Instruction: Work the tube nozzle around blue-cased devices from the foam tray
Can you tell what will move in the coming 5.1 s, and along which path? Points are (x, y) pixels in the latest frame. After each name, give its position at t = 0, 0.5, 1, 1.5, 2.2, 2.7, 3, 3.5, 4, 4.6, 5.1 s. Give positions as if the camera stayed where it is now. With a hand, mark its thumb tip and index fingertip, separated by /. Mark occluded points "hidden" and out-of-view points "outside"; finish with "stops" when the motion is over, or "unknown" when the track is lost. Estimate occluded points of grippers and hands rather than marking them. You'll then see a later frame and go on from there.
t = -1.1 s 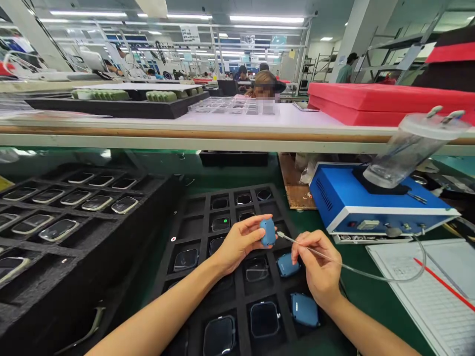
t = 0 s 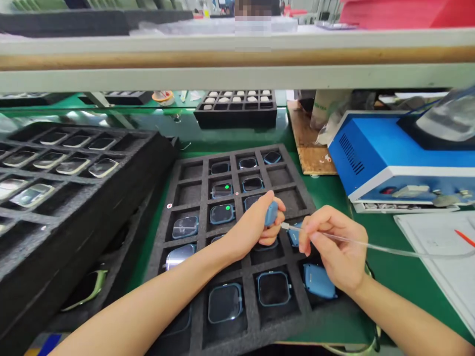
clear tube with nozzle: (401, 252) (381, 243) (379, 242) (398, 243) (379, 237) stops
blue smartwatch case: (271, 214) (276, 216) (276, 216) (279, 215) (281, 207) stops
left hand: (273, 192)/(283, 210) (277, 192)/(286, 212) (279, 192)/(287, 213) (281, 192)/(288, 212) (293, 185)/(290, 204) (285, 188)/(290, 208) (287, 189)/(289, 208) (288, 189)/(289, 206) (287, 190)/(289, 205) (294, 191)/(288, 205) (296, 191)/(289, 206)
right hand: (311, 231)/(308, 235) (305, 226)/(304, 231) (303, 225)/(302, 228) (302, 224)/(301, 228) (311, 219)/(303, 215) (308, 223)/(301, 217) (304, 222)/(299, 218) (307, 223)/(301, 218) stops

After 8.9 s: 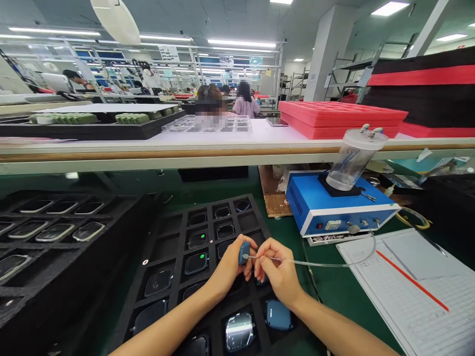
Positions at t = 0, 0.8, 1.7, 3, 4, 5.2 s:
clear tube with nozzle: (327, 265) (327, 262) (333, 275) (335, 317) stops
blue smartwatch case: (243, 253) (244, 252) (237, 244) (246, 248) (249, 252) (226, 238)
left hand: (245, 235)/(256, 249) (246, 234)/(255, 247) (237, 232)/(249, 243) (254, 254)/(253, 243) (251, 258)/(256, 248) (224, 233)/(225, 227)
right hand: (259, 259)/(259, 259) (260, 260)/(258, 259) (260, 243)/(261, 231) (258, 249)/(252, 249) (264, 248)/(259, 248) (271, 284)/(266, 267)

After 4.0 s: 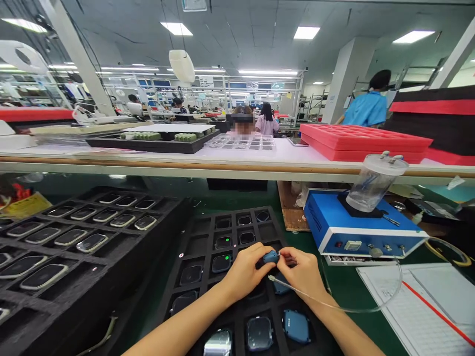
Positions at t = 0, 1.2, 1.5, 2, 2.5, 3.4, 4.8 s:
blue smartwatch case: (271, 257) (249, 242) (247, 243) (247, 243) (247, 243) (247, 243) (264, 248)
blue smartwatch case: (281, 285) (279, 286) (272, 247) (270, 246) (276, 249) (284, 273) (283, 274)
left hand: (273, 263)/(277, 254) (248, 238)/(248, 232) (260, 242)/(263, 238) (273, 251)/(268, 248) (277, 256)/(270, 253) (282, 285)/(282, 263) (267, 252)/(268, 240)
right hand: (284, 255)/(280, 254) (290, 291)/(285, 275) (276, 249)/(272, 238) (280, 250)/(278, 250) (286, 250)/(284, 249) (298, 241)/(293, 241) (288, 252)/(286, 252)

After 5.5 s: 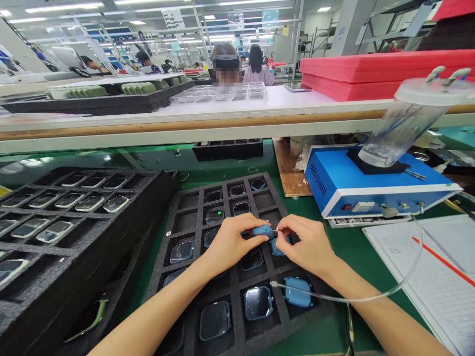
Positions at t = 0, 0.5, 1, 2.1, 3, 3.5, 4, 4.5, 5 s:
clear tube with nozzle: (367, 299) (367, 299) (367, 299) hidden (347, 257) (336, 253) (336, 253) (339, 251) (365, 257)
blue smartwatch case: (263, 232) (263, 237) (267, 247) (269, 227) stops
left hand: (267, 236)/(272, 228) (269, 245)/(265, 236) (273, 254)/(267, 246) (267, 221)/(276, 212) (266, 220)/(277, 213) (270, 222)/(279, 215) (270, 222)/(280, 215) (271, 223)/(281, 216) (269, 222)/(276, 215)
right hand: (283, 232)/(280, 233) (275, 238)/(276, 237) (276, 248)/(275, 247) unknown

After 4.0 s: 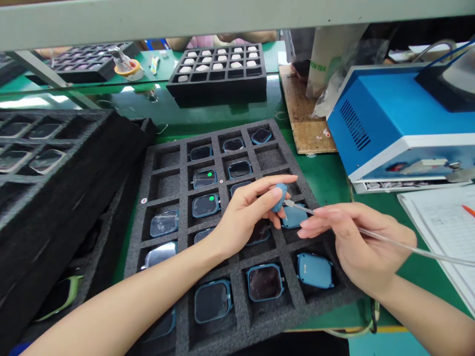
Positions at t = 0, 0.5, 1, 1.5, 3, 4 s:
clear tube with nozzle: (412, 250) (420, 248) (474, 261) outside (444, 252) (430, 247)
left hand: (284, 191)/(295, 180) (286, 192)/(297, 181) (282, 191)/(288, 179) stops
right hand: (327, 217)/(317, 212) (324, 219)/(317, 211) (315, 207)/(306, 203) (316, 206)/(305, 203) (313, 210)/(304, 208) (311, 208)/(303, 207)

